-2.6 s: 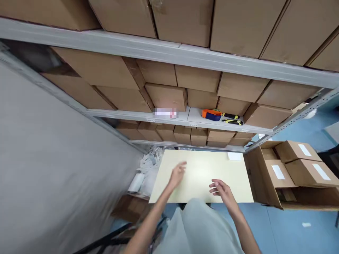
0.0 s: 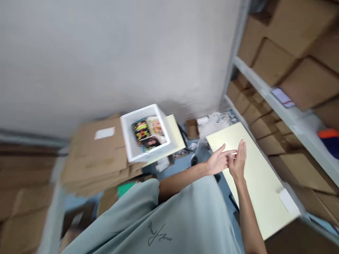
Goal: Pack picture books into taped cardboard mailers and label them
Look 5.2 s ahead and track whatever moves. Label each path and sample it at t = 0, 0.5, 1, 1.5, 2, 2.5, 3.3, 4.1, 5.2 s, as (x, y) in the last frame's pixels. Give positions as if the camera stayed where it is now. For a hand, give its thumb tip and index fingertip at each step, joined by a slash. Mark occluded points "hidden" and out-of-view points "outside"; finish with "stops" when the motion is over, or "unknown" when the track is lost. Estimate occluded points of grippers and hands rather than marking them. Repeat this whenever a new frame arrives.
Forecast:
black 365 picture book: (141, 131) (141, 131) (141, 131) (140, 132) (123, 122) (168, 153) (261, 179) (261, 147) (241, 137)
left hand: (226, 143)/(241, 153) (123, 171)/(122, 163) (110, 154)/(117, 148) (114, 148)/(120, 143) (105, 141)/(113, 138) (158, 149)/(169, 146) (254, 189)/(254, 182) (254, 151)/(251, 150) (238, 133)/(236, 140)
right hand: (229, 154)/(240, 140) (153, 157)/(156, 140) (133, 136)/(140, 133) (142, 134)/(147, 132) (120, 122)/(132, 120) (168, 156)/(178, 156) (248, 185)/(251, 179) (257, 154)/(258, 154) (246, 141)/(242, 143)

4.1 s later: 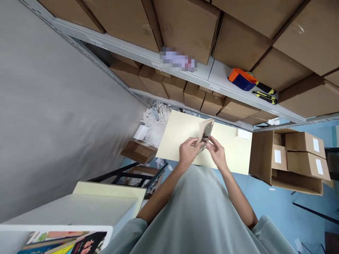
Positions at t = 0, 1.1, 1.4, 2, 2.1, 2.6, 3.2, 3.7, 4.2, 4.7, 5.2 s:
black 365 picture book: (206, 132) (187, 133) (188, 131) (187, 123) (189, 128) (206, 143) (216, 149) (198, 141) (178, 124) stops
left hand: (203, 143)/(201, 141) (179, 129)/(184, 135) (181, 128)/(185, 134) (174, 118)/(178, 120) (175, 122)/(178, 121) (192, 143)/(193, 137) (207, 144)/(206, 146) (190, 144)/(188, 138) (172, 126)/(173, 124) (167, 134)/(168, 127) (174, 153)/(171, 147)
right hand: (207, 144)/(209, 138) (192, 131)/(191, 134) (192, 128)/(191, 131) (199, 124)/(197, 121) (199, 128)/(199, 123) (213, 147)/(213, 144) (233, 148)/(222, 151) (204, 147)/(205, 144) (183, 130)/(183, 126) (186, 130)/(188, 129) (183, 146)/(183, 144)

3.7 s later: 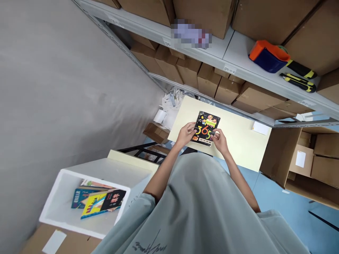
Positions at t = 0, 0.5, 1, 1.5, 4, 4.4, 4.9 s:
black 365 picture book: (206, 128) (189, 109) stops
translucent white foam wrap sheet: hidden hidden hidden hidden (183, 122) (166, 121) (144, 120)
left hand: (197, 131)/(196, 124) (182, 111)/(183, 109) (176, 118)/(179, 111) (180, 137)/(178, 131) (175, 124)/(175, 126) (164, 124)/(167, 124) (141, 122)/(145, 122)
right hand: (210, 135)/(213, 132) (193, 115)/(193, 112) (195, 116)/(198, 115) (189, 132)/(190, 129) (182, 118)/(183, 116) (169, 118)/(171, 118) unknown

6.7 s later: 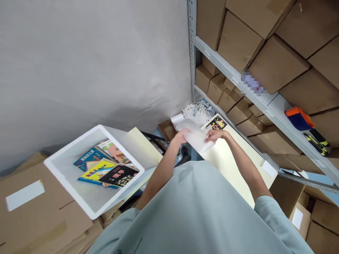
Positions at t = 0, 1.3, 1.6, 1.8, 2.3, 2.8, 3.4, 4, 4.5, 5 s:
black 365 picture book: (216, 124) (216, 124) (216, 124) (216, 124) (216, 124) (216, 124) (216, 127) (239, 156) (248, 172) (250, 162)
translucent white foam wrap sheet: (196, 135) (217, 153) (217, 154) (213, 150) (219, 158) (215, 157) (217, 154) stops
left hand: (191, 132)/(189, 130) (216, 150)/(215, 147) unknown
right hand: (203, 142)/(207, 141) (245, 168)/(244, 167) (244, 172)/(246, 165) (236, 172)/(236, 164) (238, 183)/(233, 180) (222, 161)/(224, 160) (216, 135)/(218, 135) (242, 160)/(241, 161) (251, 176)/(248, 175) (254, 166)/(250, 165)

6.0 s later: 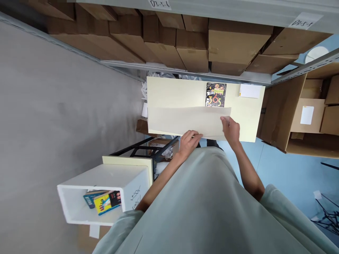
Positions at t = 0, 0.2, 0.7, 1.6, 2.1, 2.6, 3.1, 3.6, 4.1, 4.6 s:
black 365 picture book: (216, 96) (216, 96) (216, 96) (216, 96) (216, 96) (216, 96) (218, 95) (231, 114) (237, 124) (234, 123)
translucent white foam wrap sheet: (190, 121) (198, 120) (205, 121) (187, 123) (181, 120) (194, 124) (193, 121) (196, 123) stops
left hand: (201, 136)/(203, 136) (206, 136)/(208, 136) (185, 130)/(188, 127) (138, 125)/(141, 125) (147, 129)/(148, 131) (179, 123)/(181, 121) (217, 104)/(210, 101) (225, 122)/(216, 118) (226, 128)/(225, 126) (224, 127)/(224, 124)
right hand: (222, 117)/(220, 123) (241, 120)/(238, 121) (242, 120)/(245, 120) (190, 129)/(189, 129) (200, 135)/(200, 134) (218, 128)/(225, 119) (224, 128)/(229, 117) (238, 118)/(233, 115) (240, 124)/(240, 119) (246, 127)/(243, 127)

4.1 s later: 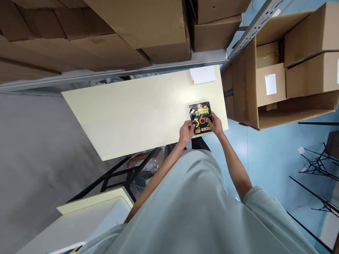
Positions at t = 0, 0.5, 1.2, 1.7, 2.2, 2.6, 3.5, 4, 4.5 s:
black 365 picture book: (201, 118) (201, 117) (199, 118) (176, 124) (179, 115) stops
translucent white foam wrap sheet: (156, 134) (158, 132) (149, 132) (139, 133) (139, 127) (133, 126) (133, 126) (133, 126) (130, 127)
yellow and black utility knife: hidden hidden hidden hidden hidden outside (179, 5) (198, 108) (177, 107)
left hand: (194, 125)/(192, 124) (192, 124)/(191, 122) (192, 124)/(191, 119) (169, 123)/(169, 124) (169, 116)/(172, 119) (164, 109)/(162, 103) (148, 100)/(152, 100) (172, 119)/(171, 119) (167, 119)/(168, 117)
right hand: (205, 117)/(206, 111) (215, 117)/(213, 117) (205, 118)/(211, 119) (185, 126)/(186, 124) (189, 116)/(191, 112) (190, 108)/(192, 101) (157, 16)/outside (188, 114)/(192, 108) (167, 114)/(169, 104)

